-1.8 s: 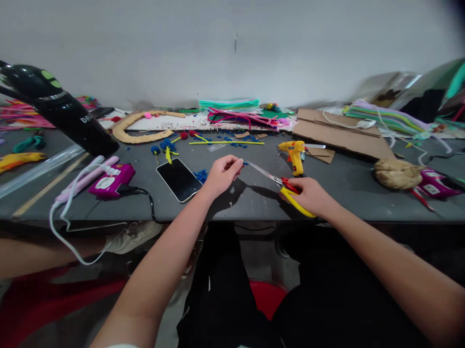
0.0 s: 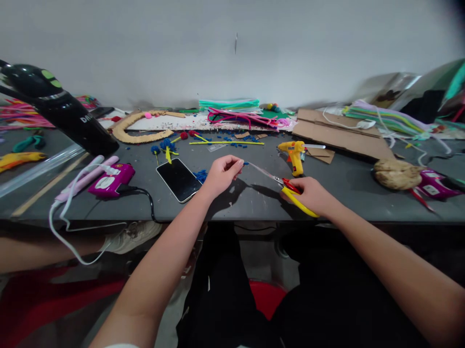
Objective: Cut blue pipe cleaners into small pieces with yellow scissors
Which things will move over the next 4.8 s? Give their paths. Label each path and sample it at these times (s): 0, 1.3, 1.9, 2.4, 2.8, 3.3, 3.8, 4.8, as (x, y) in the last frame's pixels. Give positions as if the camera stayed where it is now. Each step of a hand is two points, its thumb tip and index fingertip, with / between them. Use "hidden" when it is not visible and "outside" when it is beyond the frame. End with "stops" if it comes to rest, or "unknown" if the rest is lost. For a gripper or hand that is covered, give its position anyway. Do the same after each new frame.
right hand: (282, 196)/(293, 199) (282, 196)/(290, 200) (281, 196)/(292, 200) (281, 196)/(290, 200) (280, 196)/(288, 199) (281, 195)/(289, 199) (279, 196)/(289, 199) (271, 198)/(285, 200)

